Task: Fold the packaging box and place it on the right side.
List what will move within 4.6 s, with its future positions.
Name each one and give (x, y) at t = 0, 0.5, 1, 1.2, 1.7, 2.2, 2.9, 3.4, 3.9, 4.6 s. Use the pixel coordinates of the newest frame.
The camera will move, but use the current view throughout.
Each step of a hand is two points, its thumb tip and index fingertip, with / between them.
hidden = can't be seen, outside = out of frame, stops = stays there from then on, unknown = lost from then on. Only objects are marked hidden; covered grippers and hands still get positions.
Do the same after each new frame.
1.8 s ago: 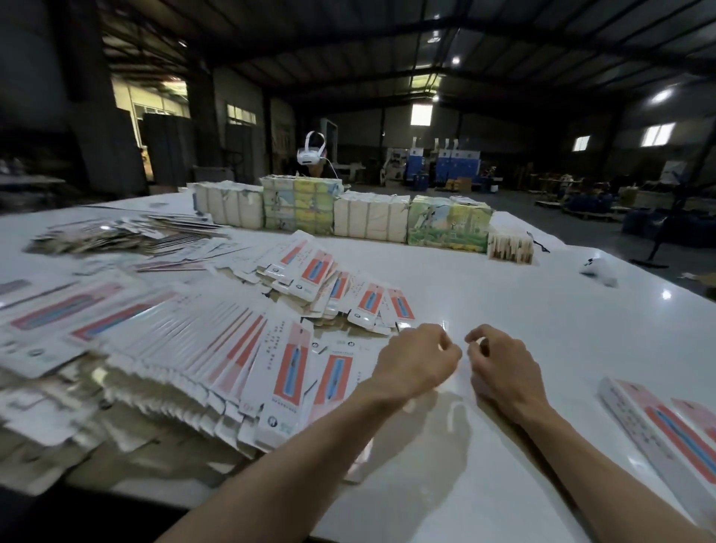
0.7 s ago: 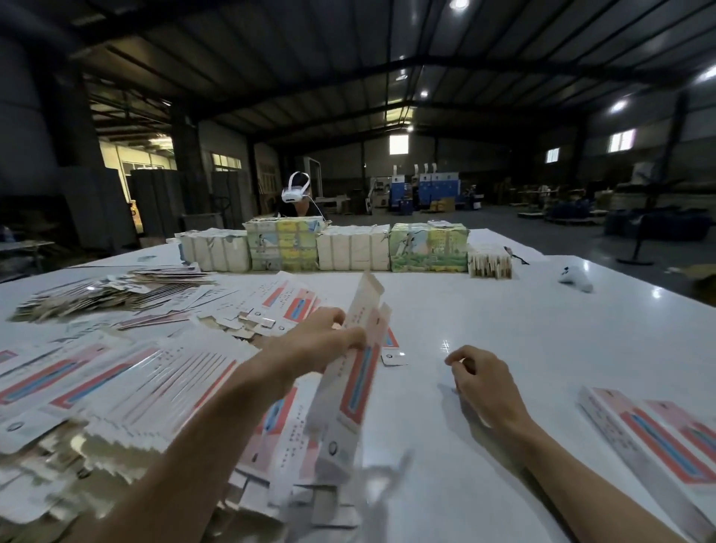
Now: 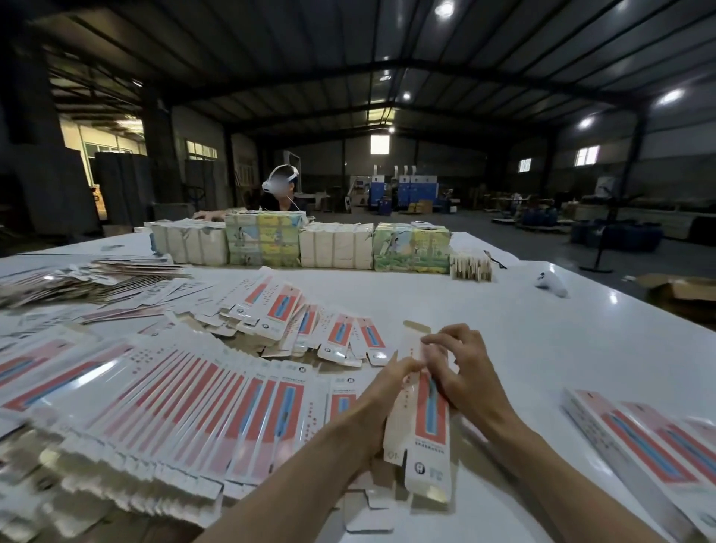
white and red toothbrush box: (425, 409) (423, 412) (398, 394) (402, 394) (417, 398) (408, 410) (416, 421) (418, 425) (414, 423) (408, 419)
left hand: (427, 356)/(423, 373) (400, 345)/(425, 379) (401, 345)/(418, 372) (407, 346)/(424, 370) (414, 334)/(411, 324) (440, 390)/(404, 329) (458, 399)/(422, 346) (460, 405)/(424, 344) (456, 397)/(422, 337) (442, 389)/(411, 338)
right hand: (427, 345)/(421, 338) (432, 340)/(429, 347) (423, 337)/(431, 327) (419, 344)/(427, 332) (430, 338)/(432, 323) (420, 346)/(418, 340) (448, 345)/(435, 342) (448, 341)/(436, 347) (440, 341)/(423, 343) (425, 355)/(424, 346)

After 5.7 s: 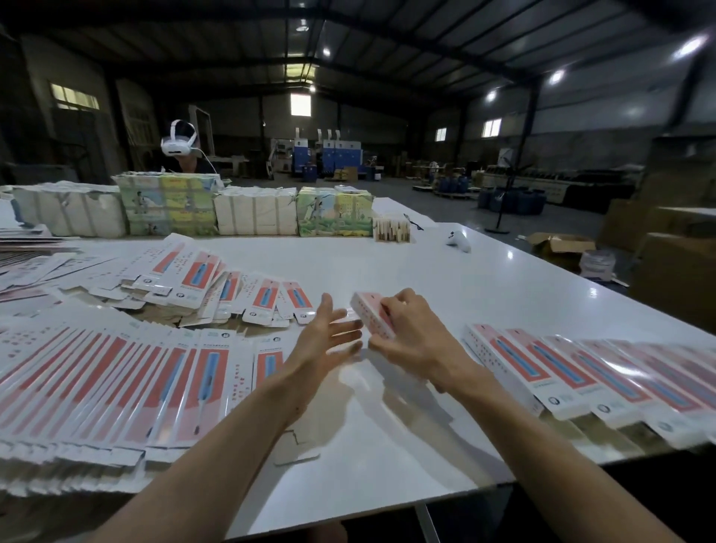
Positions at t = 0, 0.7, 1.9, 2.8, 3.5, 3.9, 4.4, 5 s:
white and red toothbrush box: (383, 322) (529, 372) stops
white and red toothbrush box: (210, 381) (210, 381) (212, 405) (326, 302) (323, 343) (338, 360) (332, 355) (334, 350)
left hand: (331, 296)/(357, 314) (352, 327)/(371, 323) (256, 387)/(203, 370) (317, 279)/(278, 213) (334, 309)/(342, 317) (318, 300)/(335, 324) (337, 298)/(359, 331) (317, 299)/(308, 288)
right hand: (366, 337)/(379, 310) (475, 339)/(481, 325) (355, 332)/(349, 339) (343, 299)/(343, 310) (353, 293)/(355, 294) (343, 302)/(342, 297) (358, 286)/(347, 294) (345, 293)/(355, 283)

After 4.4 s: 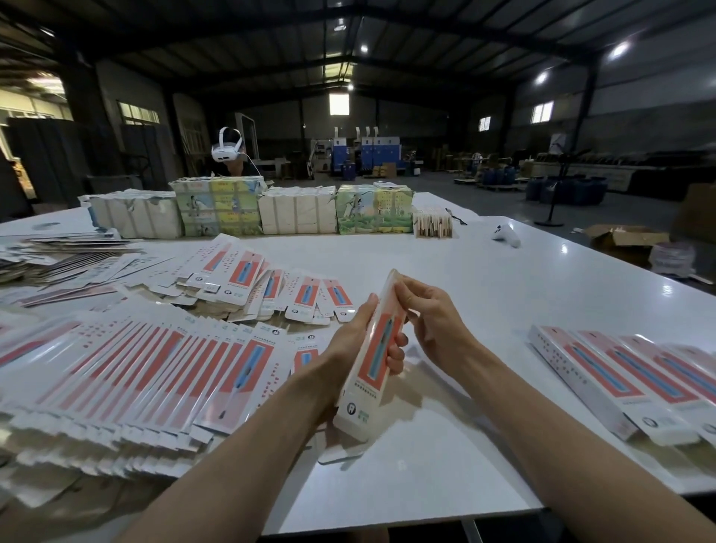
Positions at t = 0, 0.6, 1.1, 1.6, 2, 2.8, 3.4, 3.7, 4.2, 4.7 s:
white and red toothbrush box: (373, 354) (374, 349) (371, 353) (374, 366) (373, 366) (369, 365) (366, 361) (379, 352) (376, 331) (524, 358)
left hand: (377, 296)/(400, 330) (356, 297)/(348, 285) (405, 323)/(375, 282) (413, 340)/(383, 292) (412, 341)/(384, 293) (405, 336)/(376, 284) (400, 332)/(369, 287) (387, 309)/(380, 310) (343, 277)/(384, 297) (395, 331)/(411, 331)
right hand: (398, 283)/(387, 292) (385, 291)/(395, 281) (385, 292)/(383, 284) (407, 291)/(400, 286) (406, 286)/(391, 297) (395, 298)/(386, 287) (383, 301)/(380, 293) (387, 295)/(390, 282) (351, 331)/(368, 307) (502, 344)/(511, 324)

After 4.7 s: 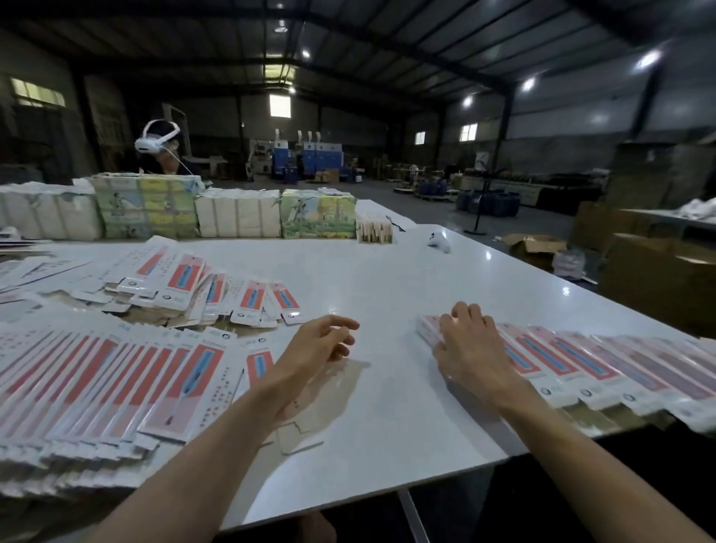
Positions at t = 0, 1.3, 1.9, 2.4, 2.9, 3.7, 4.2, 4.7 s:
white and red toothbrush box: (453, 347) (499, 354) stops
white and red toothbrush box: (195, 378) (202, 400) (251, 346) (327, 302) (309, 344) (319, 358) (326, 351) (328, 346)
left hand: (342, 329)/(357, 328) (248, 392)/(198, 388) (254, 354)/(245, 337) (301, 281)/(233, 231) (280, 282)/(318, 305) (322, 284)/(344, 331) (302, 287)/(335, 311) (360, 322)/(321, 275)
right hand: (435, 337)/(442, 319) (347, 325)/(342, 331) (334, 287)/(328, 287) (360, 296)/(359, 297) (350, 289)/(347, 296) (332, 292)/(323, 293) (329, 292)/(336, 281) (340, 288)/(343, 275)

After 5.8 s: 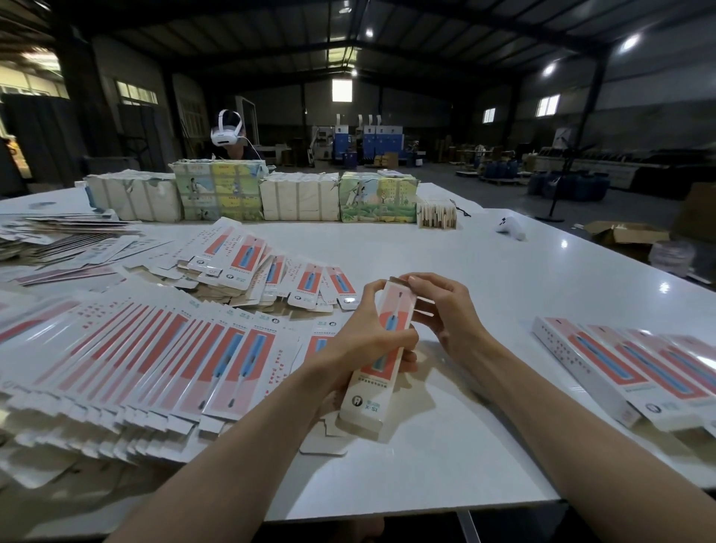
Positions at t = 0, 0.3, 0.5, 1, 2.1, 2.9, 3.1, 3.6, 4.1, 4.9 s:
white and red toothbrush box: (379, 356) (383, 356) (384, 355) (377, 353) (386, 331) (555, 353) (571, 352) (576, 363) stops
white and red toothbrush box: (251, 362) (251, 362) (251, 362) (251, 362) (251, 362) (251, 362) (251, 362) (251, 362) (256, 377) (362, 319)
left hand: (415, 339)/(393, 284) (417, 339)/(394, 280) (417, 341)/(389, 271) (414, 335)/(390, 276) (364, 272)/(382, 285) (403, 323)/(420, 322) (403, 326)/(422, 324) (380, 290)/(395, 288) (293, 385)/(249, 361) (373, 314)/(361, 307)
right hand: (411, 282)/(398, 282) (412, 287)/(402, 282) (415, 289)/(401, 285) (410, 286)/(399, 281) (374, 295)/(371, 296) (541, 341)/(553, 329) (553, 335)/(562, 319) (418, 319)/(411, 317) (413, 324)/(407, 326) (442, 268)/(412, 290)

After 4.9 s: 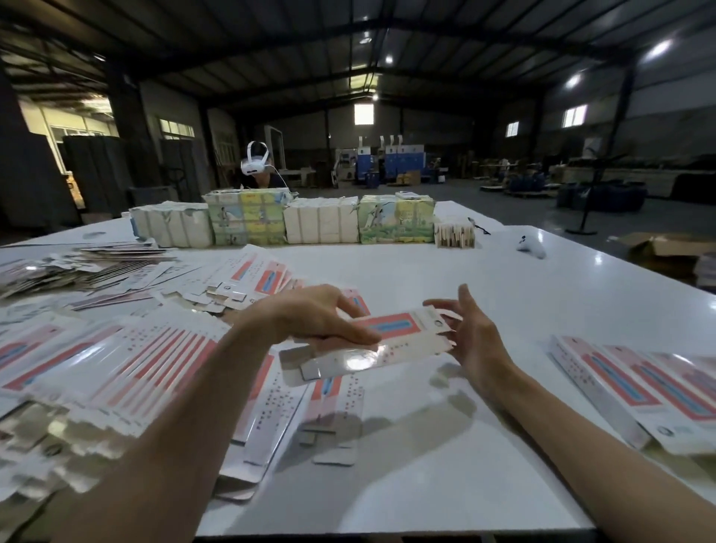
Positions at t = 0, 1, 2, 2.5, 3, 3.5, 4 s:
white and red toothbrush box: (369, 341) (389, 357) (384, 357) (403, 361) (396, 371) (404, 378) (404, 381)
left hand: (381, 337)/(372, 329) (354, 298)/(393, 321) (391, 308)/(410, 338) (384, 304)/(382, 282) (433, 345)/(397, 299) (442, 357)/(415, 312) (441, 362)/(415, 307)
right hand: (451, 291)/(423, 312) (415, 316)/(418, 315) (405, 316)/(412, 294) (412, 309)/(416, 297) (411, 318)/(409, 310) (436, 310)/(425, 304) (432, 308)/(427, 310)

